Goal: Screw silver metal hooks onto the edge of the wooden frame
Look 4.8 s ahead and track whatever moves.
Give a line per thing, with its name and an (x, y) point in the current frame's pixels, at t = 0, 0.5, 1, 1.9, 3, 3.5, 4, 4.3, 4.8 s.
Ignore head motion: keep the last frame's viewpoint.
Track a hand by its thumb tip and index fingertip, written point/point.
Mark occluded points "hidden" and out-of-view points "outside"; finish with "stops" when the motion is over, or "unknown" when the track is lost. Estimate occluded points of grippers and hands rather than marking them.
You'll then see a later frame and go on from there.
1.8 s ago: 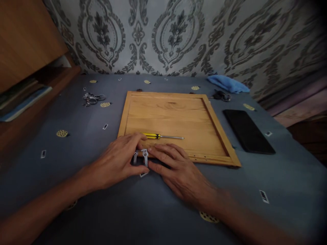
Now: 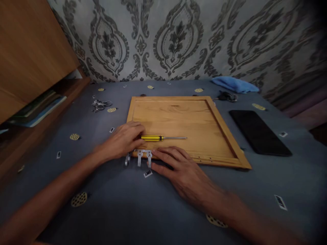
yellow and black screwdriver: (161, 137) (147, 112) (155, 131) (154, 134) (154, 134) (153, 133) stops
left hand: (143, 139)/(142, 139) (147, 98)/(142, 96) (156, 122)/(153, 119) (157, 126)/(161, 118) (155, 131)/(166, 121) (155, 132)/(167, 122) (153, 131)/(165, 120) (162, 133)/(166, 123) (148, 131)/(163, 120)

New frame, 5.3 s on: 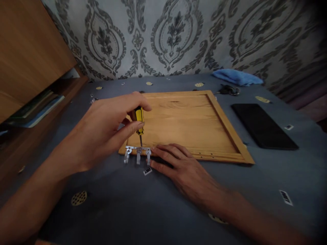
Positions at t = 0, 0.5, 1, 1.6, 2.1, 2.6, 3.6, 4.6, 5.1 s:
yellow and black screwdriver: (139, 125) (142, 127) (142, 125) (147, 130) (152, 131) (154, 130) (151, 131) (150, 129) (151, 128)
left hand: (141, 121)/(149, 113) (142, 123)/(152, 117) (143, 122)/(150, 113) (148, 126)/(157, 120) (161, 131)/(166, 123) (161, 131)/(168, 120) (155, 129)/(162, 120) (152, 128)/(163, 120) (158, 129)/(162, 116)

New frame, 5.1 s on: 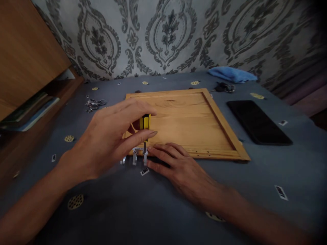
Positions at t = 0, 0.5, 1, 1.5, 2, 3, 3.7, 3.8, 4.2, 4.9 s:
left hand: (152, 130)/(156, 116) (147, 128)/(153, 115) (153, 128)/(153, 117) (153, 131)/(156, 119) (151, 130)/(156, 120) (147, 131)/(156, 120) (149, 130)/(156, 122) (149, 130)/(156, 122) (148, 132)/(155, 124) (144, 130)/(150, 122)

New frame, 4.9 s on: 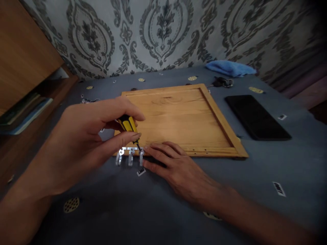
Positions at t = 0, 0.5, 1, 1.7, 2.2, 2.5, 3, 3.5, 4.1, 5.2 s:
yellow and black screwdriver: (131, 129) (133, 131) (136, 131) (137, 133) (134, 133) (135, 131) (134, 134) (126, 126) (132, 132) (132, 133)
left hand: (136, 130)/(142, 121) (139, 131)/(145, 124) (146, 132)/(150, 125) (146, 132)/(149, 125) (140, 136)/(150, 121) (146, 133)/(148, 123) (142, 137)/(149, 121) (133, 129)/(139, 110) (135, 134)/(147, 121) (141, 136)/(136, 131)

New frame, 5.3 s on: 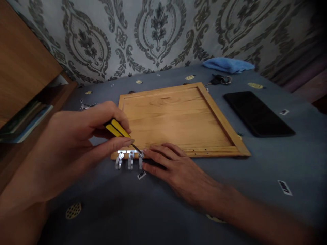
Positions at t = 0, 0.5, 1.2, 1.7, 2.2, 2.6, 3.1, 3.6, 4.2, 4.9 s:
yellow and black screwdriver: (122, 133) (126, 133) (128, 136) (128, 134) (120, 133) (123, 135) (127, 138) (129, 137) (131, 137) (131, 134)
left hand: (131, 135)/(128, 130) (136, 134)/(131, 132) (136, 139)/(132, 134) (144, 136)/(131, 132) (130, 138)/(126, 131) (134, 141)/(128, 135) (138, 145)/(134, 139) (145, 142)/(135, 139) (140, 137)/(139, 139) (155, 111)/(151, 132)

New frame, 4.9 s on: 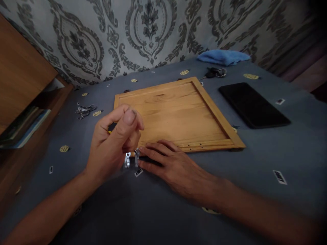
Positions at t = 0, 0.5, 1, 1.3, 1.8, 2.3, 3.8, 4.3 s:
yellow and black screwdriver: (120, 133) (118, 130) (113, 129) (113, 135) (111, 148) hidden (111, 140) (109, 140)
left hand: (141, 109)/(140, 130) (140, 121)/(144, 148) (134, 118)/(140, 136) (130, 123)/(144, 146) (143, 148)/(142, 170) (127, 97)/(125, 146) (123, 121)/(137, 152) (129, 116)/(135, 141)

